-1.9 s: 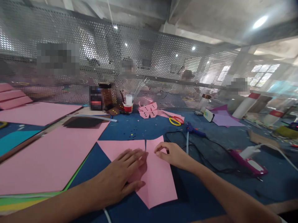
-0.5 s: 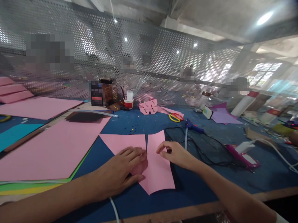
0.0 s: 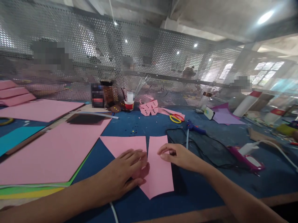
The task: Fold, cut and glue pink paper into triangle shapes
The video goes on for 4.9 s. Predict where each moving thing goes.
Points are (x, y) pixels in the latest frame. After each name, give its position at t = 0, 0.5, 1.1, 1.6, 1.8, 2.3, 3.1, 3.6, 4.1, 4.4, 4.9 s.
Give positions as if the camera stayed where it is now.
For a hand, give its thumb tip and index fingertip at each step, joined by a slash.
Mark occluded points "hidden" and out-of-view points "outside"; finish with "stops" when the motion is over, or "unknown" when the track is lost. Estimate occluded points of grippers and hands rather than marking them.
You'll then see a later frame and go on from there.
pink rectangular paper strip: (160, 167) (161, 166) (162, 165) (161, 163) (162, 165) (162, 165) (164, 168) (165, 171) (165, 169) (165, 167) (166, 166)
left hand: (142, 181)/(150, 164) (142, 179)/(152, 166) (139, 177)/(152, 171) (142, 180)/(152, 179) (142, 181)/(151, 181) (142, 181)/(150, 183) (141, 181)/(151, 194) (140, 182)/(152, 196) (137, 180)/(152, 194) (134, 184)/(154, 198) (130, 186)/(153, 197)
right hand: (162, 157)/(157, 156) (166, 161)/(159, 165) (167, 165)/(160, 169) (165, 166)/(159, 167) (164, 170)/(159, 167) (167, 172)/(160, 170) (169, 176)/(162, 175) (172, 176)/(163, 177) (173, 177)/(163, 178) stops

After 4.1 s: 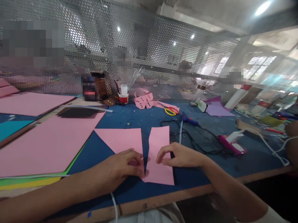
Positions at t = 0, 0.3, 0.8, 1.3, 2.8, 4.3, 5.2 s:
pink rectangular paper strip: (159, 156) (160, 154) (160, 153) (161, 153) (162, 107) (156, 101) (165, 97)
left hand: (132, 167)/(147, 178) (130, 170)/(149, 180) (127, 172)/(147, 180) (127, 173)/(148, 181) (121, 178)/(147, 187) unknown
right hand: (166, 162)/(157, 164) (166, 163)/(158, 164) (167, 163)/(159, 165) (169, 163)/(159, 166) (170, 108)/(165, 108) (156, 106)/(155, 108) (143, 181)/(138, 165)

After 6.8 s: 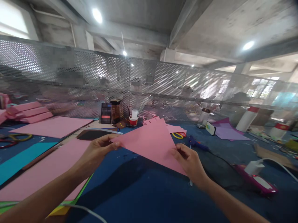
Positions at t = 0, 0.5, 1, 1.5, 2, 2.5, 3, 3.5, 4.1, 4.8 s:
pink folded paper triangle: (151, 144) (148, 144) (147, 151) (145, 156) (145, 158) (142, 166) (141, 164) (141, 165) (142, 166) (137, 162)
left hand: (120, 144)/(121, 139) (120, 143)/(118, 143) (119, 142)/(117, 143) (117, 140)/(120, 141) (120, 143)/(119, 138) (117, 139)/(120, 136) (118, 141)/(119, 139) (116, 139)/(119, 138) (119, 140)/(119, 142) (116, 136)/(117, 137)
right hand: (172, 150)/(173, 156) (166, 170)/(162, 164) (167, 154)/(168, 144) (166, 154)/(164, 151) (167, 153)/(165, 152) (170, 158)/(165, 154) (173, 162)/(164, 155) (174, 162)/(164, 155) (175, 162)/(164, 154) (166, 154)/(164, 154)

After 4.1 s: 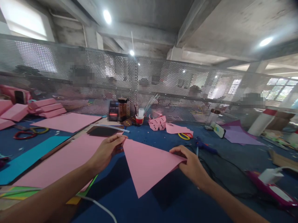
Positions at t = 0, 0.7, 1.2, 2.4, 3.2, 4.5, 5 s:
pink folded paper triangle: (149, 164) (144, 160) (146, 157) (155, 159) (147, 166) (148, 167) (149, 168)
left hand: (126, 137)/(127, 139) (124, 134)/(125, 134) (127, 135)/(127, 133) (155, 147)/(155, 148) (146, 177)/(149, 183) (152, 175)/(153, 171) (155, 173)/(152, 172)
right hand: (182, 164)/(171, 154) (173, 154)/(170, 154) (178, 151)/(175, 151) (167, 145)/(164, 148) (160, 179)/(156, 179) (169, 181)/(162, 176) (179, 181)/(172, 176)

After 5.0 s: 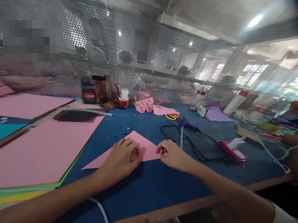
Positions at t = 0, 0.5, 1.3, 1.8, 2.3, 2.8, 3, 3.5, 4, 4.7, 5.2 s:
left hand: (141, 154)/(139, 153) (143, 153)/(138, 153) (139, 156)/(139, 152) (134, 159)/(140, 152) (129, 160)/(136, 154) (126, 161)/(132, 154) (123, 162)/(130, 154) (114, 163)/(122, 154) (105, 163)/(112, 153) (109, 162)/(112, 151) (106, 163)/(111, 152)
right hand: (165, 157)/(158, 154) (172, 156)/(160, 152) (154, 152)/(146, 153) (153, 154)/(146, 154) stops

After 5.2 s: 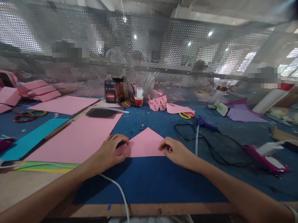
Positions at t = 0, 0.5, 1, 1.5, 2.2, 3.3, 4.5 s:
left hand: (124, 154)/(128, 144) (120, 155)/(127, 144) (114, 156)/(126, 143) (112, 155)/(126, 143) (110, 154)/(125, 144) (124, 148)/(127, 143) (151, 151)/(152, 149)

